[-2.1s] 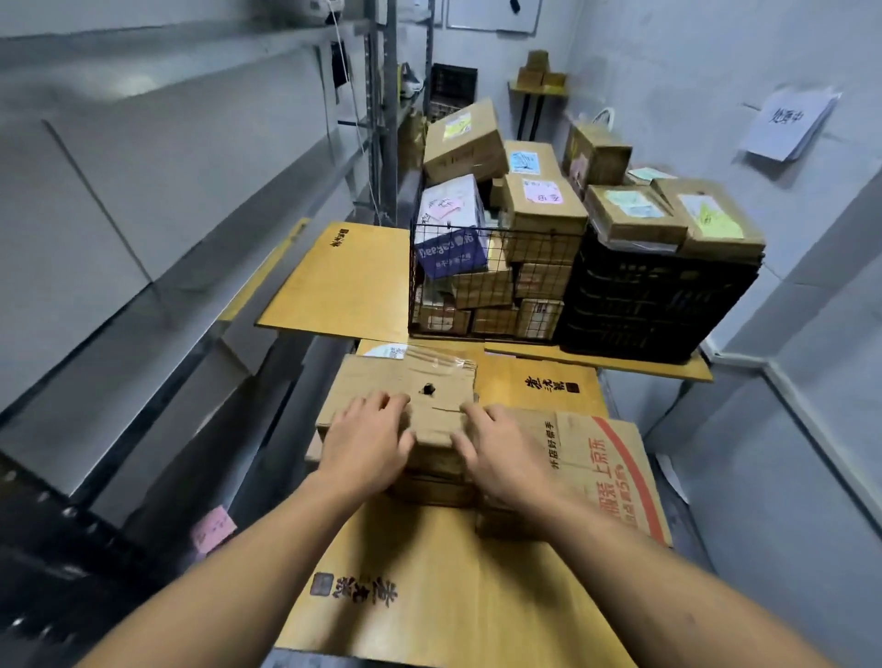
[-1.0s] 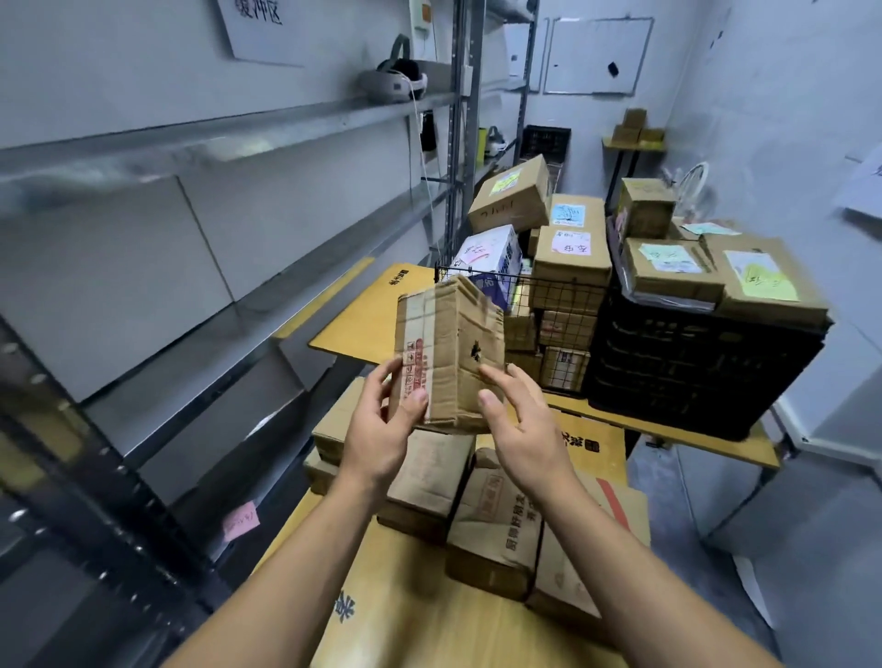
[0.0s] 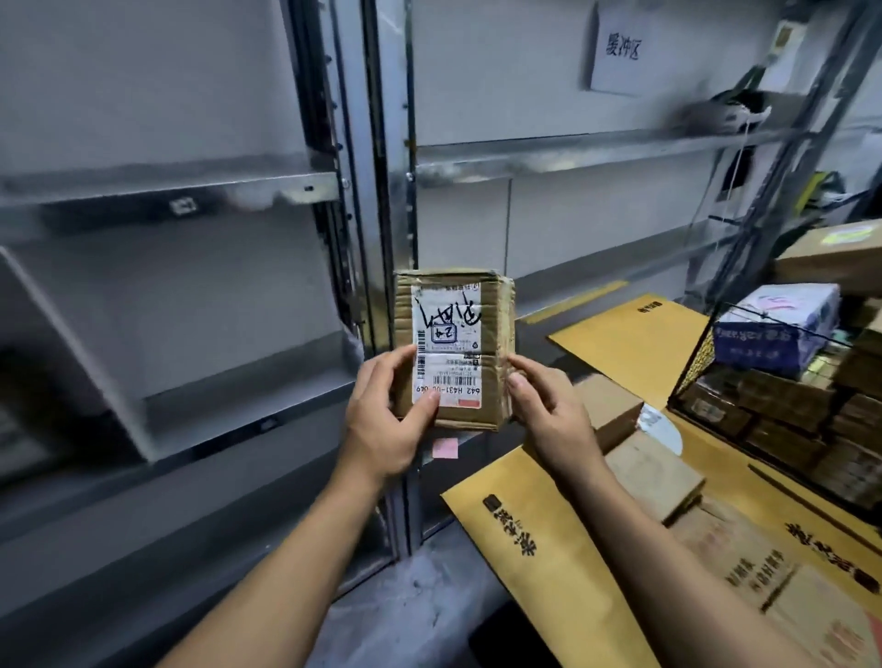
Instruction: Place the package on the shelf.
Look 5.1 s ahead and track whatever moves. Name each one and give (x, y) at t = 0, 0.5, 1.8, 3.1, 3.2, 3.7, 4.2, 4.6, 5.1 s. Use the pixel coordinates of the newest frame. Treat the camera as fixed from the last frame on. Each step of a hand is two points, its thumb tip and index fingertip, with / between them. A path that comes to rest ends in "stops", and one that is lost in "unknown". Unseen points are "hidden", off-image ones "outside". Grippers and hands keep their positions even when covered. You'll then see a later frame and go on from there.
small taped cardboard box with a hole and scribbled label: (453, 348) (191, 394) (250, 365) (120, 386) (149, 367) (190, 333) (192, 348) (187, 345) (182, 346)
left hand: (433, 391)/(416, 345) (205, 449)/(186, 389) (126, 489)/(97, 416) (9, 481)/(11, 423) (47, 464)/(48, 408) (148, 397)/(141, 365) (150, 406)/(145, 372) (148, 412)/(144, 379) (126, 420)/(126, 385)
right hand: (512, 373)/(502, 351) (272, 437)/(292, 359) (281, 405)/(323, 314) (184, 411)/(225, 341) (200, 396)/(242, 334) (213, 363)/(236, 323) (214, 385)/(230, 348) (208, 383)/(224, 349) (211, 383)/(232, 365)

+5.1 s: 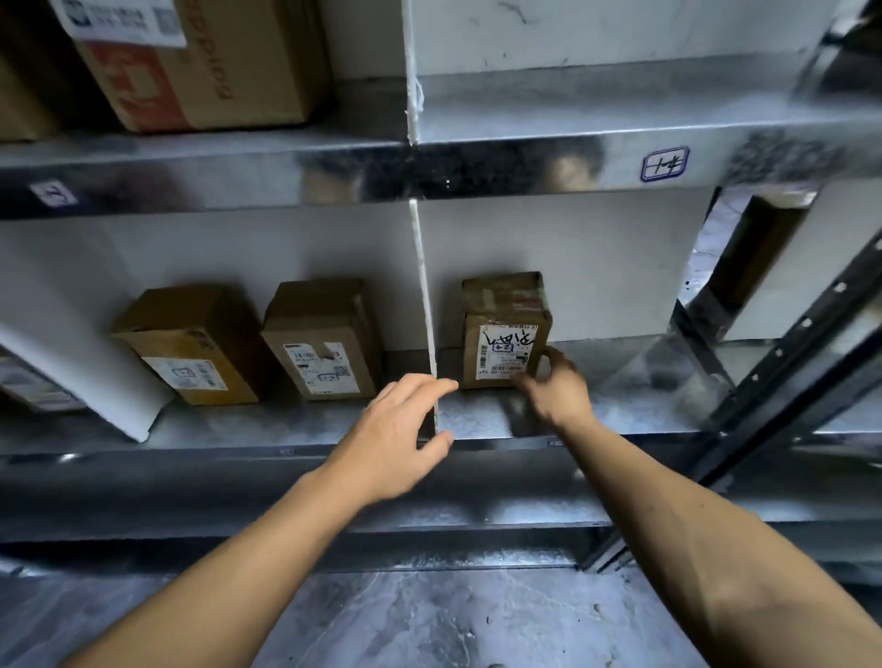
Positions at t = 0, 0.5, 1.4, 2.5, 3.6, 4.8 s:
small cardboard box with a yellow-cornered shipping label: outside outside outside outside outside (816, 511)
left hand: (450, 429)/(455, 379) (490, 486)/(506, 433) outside outside outside (756, 569)/(762, 493)
right hand: (513, 375)/(536, 354) (575, 521)/(605, 500) outside outside outside (810, 550)/outside

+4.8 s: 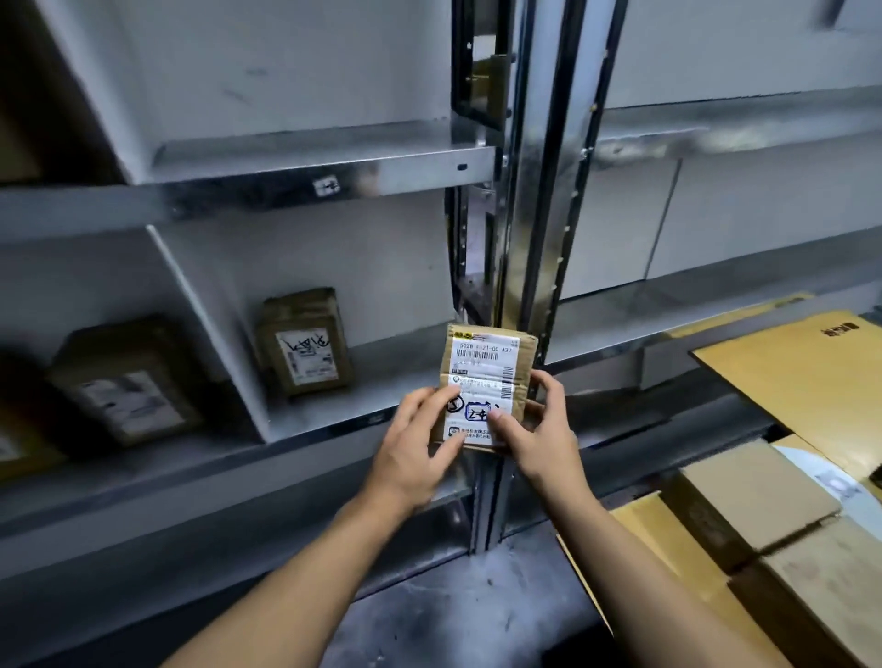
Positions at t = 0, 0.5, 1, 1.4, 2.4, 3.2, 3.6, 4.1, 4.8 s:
small cardboard box with a yellow-cornered shipping label: (485, 387) (435, 357) (412, 333) (399, 318) stops
left hand: (463, 437)/(458, 386) (381, 402)/(376, 366) (350, 367)/(345, 337) (356, 365)/(352, 341) (353, 369)/(347, 345) (420, 428)/(426, 397) (606, 510)/(623, 472) outside outside
right hand: (491, 414)/(522, 376) (441, 376)/(465, 338) (423, 343)/(441, 315) (410, 332)/(420, 308) (407, 337)/(419, 314) (484, 455)/(505, 451) (689, 577)/(721, 559) outside outside

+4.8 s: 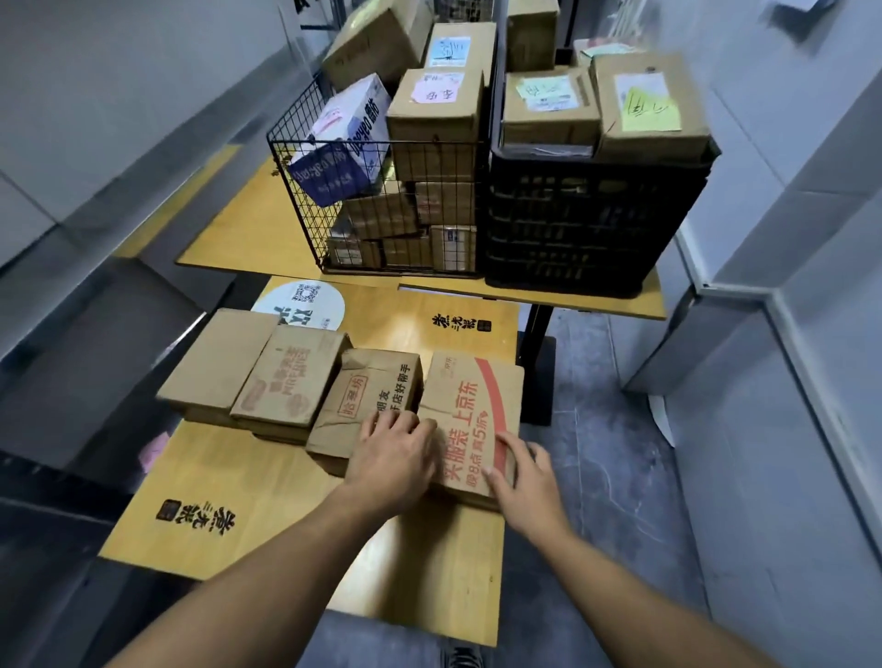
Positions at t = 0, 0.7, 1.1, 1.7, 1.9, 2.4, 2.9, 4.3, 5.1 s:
larger cardboard box with a red stripe and red lettering: (470, 424) (494, 389) (274, 422) hidden hidden hidden hidden hidden hidden
left hand: (440, 445)/(434, 419) (459, 445)/(450, 395) (208, 555)/(192, 462) unknown
right hand: (488, 465)/(497, 430) (529, 437)/(533, 400) (365, 449)/(371, 402) unknown

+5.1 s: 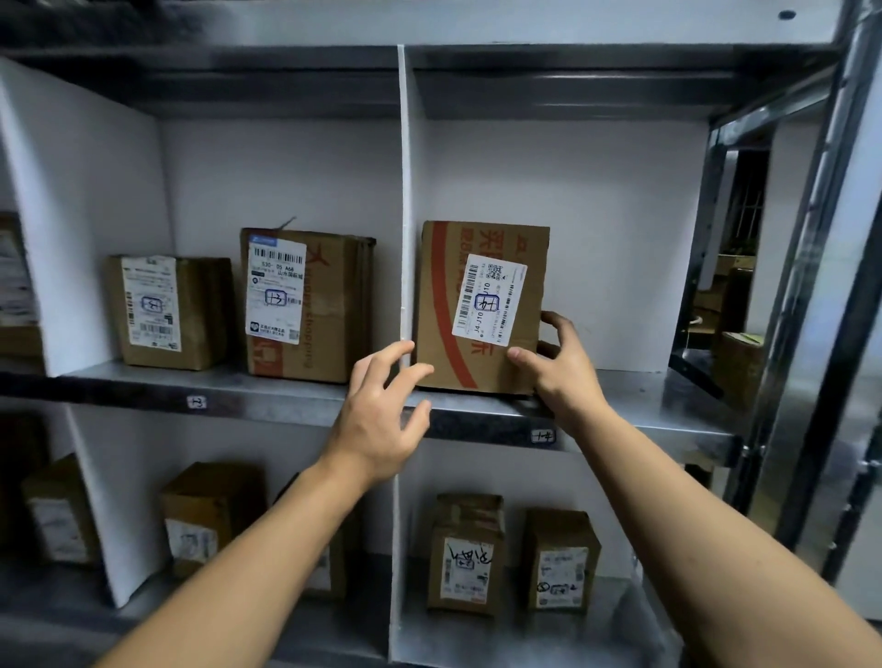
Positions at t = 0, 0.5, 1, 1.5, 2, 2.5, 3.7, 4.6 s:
left hand: (424, 403)/(426, 370) (416, 427)/(412, 383) (440, 452)/(441, 405) (577, 659)/(585, 597) outside unknown
right hand: (507, 348)/(533, 313) (519, 343)/(547, 317) (539, 425)/(556, 390) outside unknown

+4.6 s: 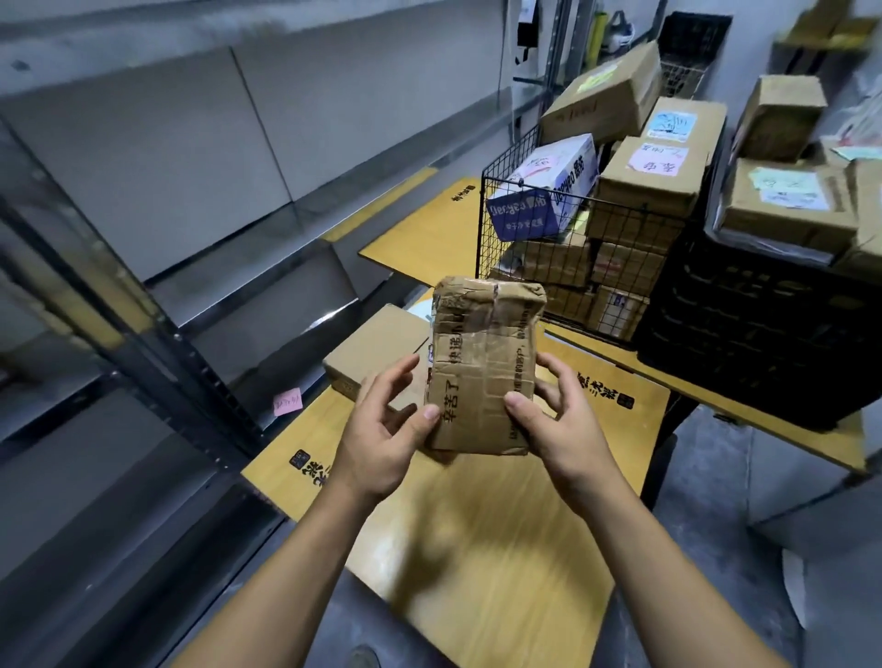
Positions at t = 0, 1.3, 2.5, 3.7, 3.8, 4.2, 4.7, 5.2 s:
crumpled cardboard box with black lettering and a red stamp: (481, 366) outside outside outside outside outside hidden hidden
left hand: (431, 405)/(415, 354) outside outside outside outside outside (301, 403)/(304, 369) (399, 399)/(397, 370)
right hand: (509, 394)/(531, 354) outside outside outside outside (100, 404)/(135, 379) (377, 424)/(395, 400) (434, 422)/(438, 397)

